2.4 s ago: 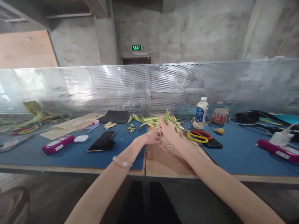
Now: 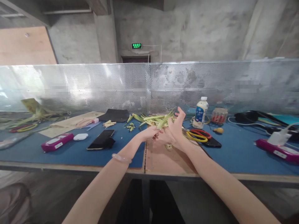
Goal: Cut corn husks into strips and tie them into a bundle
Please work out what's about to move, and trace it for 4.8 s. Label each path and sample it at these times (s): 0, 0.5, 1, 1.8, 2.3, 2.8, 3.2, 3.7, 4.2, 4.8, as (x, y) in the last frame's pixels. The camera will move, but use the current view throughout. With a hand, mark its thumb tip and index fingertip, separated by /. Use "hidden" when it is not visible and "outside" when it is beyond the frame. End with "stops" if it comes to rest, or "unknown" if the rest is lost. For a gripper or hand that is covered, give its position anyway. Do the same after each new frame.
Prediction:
bunch of green corn husk strips: (163, 121) (157, 121) (156, 120) (157, 123) (157, 125) (160, 125) (159, 125) (161, 123) (159, 123) (159, 120)
left hand: (163, 131)/(163, 133) (160, 127)/(160, 129) (159, 126)/(159, 125) (160, 129)/(160, 130) (162, 131)/(163, 133) (162, 130)/(162, 133) (161, 132)/(163, 134) (162, 131)/(163, 132) (161, 129)/(162, 132) (160, 124)/(162, 128)
right hand: (171, 117)/(178, 108) (161, 122)/(159, 121) (159, 123)/(159, 120) (159, 123)/(158, 121) (160, 120)/(160, 119) (165, 120)/(160, 122) (160, 127)/(159, 129) (160, 124)/(161, 126) (159, 123)/(163, 126) (162, 123)/(162, 124)

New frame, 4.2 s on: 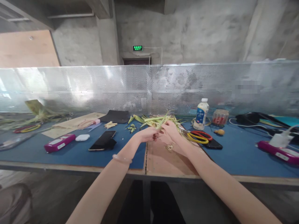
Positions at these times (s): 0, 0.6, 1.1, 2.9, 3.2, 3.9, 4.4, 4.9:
right hand: (160, 124)/(163, 127) (163, 124)/(163, 125) (162, 124)/(162, 124) (159, 121)/(156, 121) (160, 120)/(157, 122) (159, 123)/(158, 125) (162, 127)/(158, 122) (157, 124)/(156, 122)

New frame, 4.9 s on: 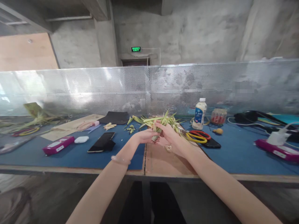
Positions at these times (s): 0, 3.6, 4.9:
bunch of green corn husk strips: (158, 130) (161, 134) (166, 130)
left hand: (164, 134)/(163, 137) (157, 149)/(153, 147) (160, 142)/(163, 145)
right hand: (156, 125)/(155, 123) (151, 129)/(156, 138) (158, 125)/(164, 131)

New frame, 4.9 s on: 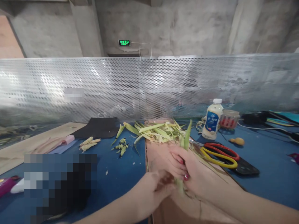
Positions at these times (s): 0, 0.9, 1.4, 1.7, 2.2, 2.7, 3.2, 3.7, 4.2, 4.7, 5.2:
bunch of green corn husk strips: (183, 159) (180, 166) (180, 166) (179, 167) (177, 169) (177, 171) (177, 186) (175, 187) (163, 169) (153, 164) (150, 165)
left hand: (177, 187)/(179, 186) (174, 195)/(171, 189) (178, 200)/(176, 194) (176, 198)/(175, 196) (171, 195)/(173, 193) (177, 182)/(178, 172) (177, 172)/(187, 172) (175, 173)/(180, 179) (163, 155)/(165, 164) (153, 146)/(151, 150) (149, 145)/(149, 149)
right hand: (168, 151)/(182, 162) (162, 162)/(173, 177) unknown

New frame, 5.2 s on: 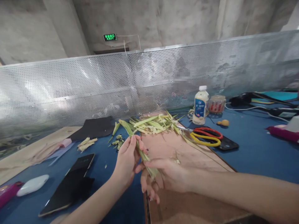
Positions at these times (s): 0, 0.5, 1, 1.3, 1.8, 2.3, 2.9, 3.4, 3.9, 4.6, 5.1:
bunch of green corn husk strips: (141, 152) (134, 149) (132, 149) (132, 149) (133, 151) (133, 151) (139, 153) (136, 153) (135, 150) (136, 149) outside
left hand: (139, 136)/(140, 139) (131, 133)/(133, 136) (128, 134)/(130, 138) (128, 135)/(130, 138) (128, 136)/(130, 138) (128, 136)/(131, 138) (138, 136)/(142, 142) (131, 137)/(136, 144) (131, 136)/(136, 144) (146, 138)/(148, 145) (28, 166)/(28, 185)
right hand: (145, 162)/(136, 174) (143, 169)/(142, 167) (144, 162)/(141, 166) (146, 163)/(142, 170) (147, 168)/(139, 167) (142, 162)/(141, 168) (139, 175)/(140, 175) (141, 185)/(138, 176) (136, 176)/(138, 183) (136, 176)/(150, 195) (98, 169)/(90, 167)

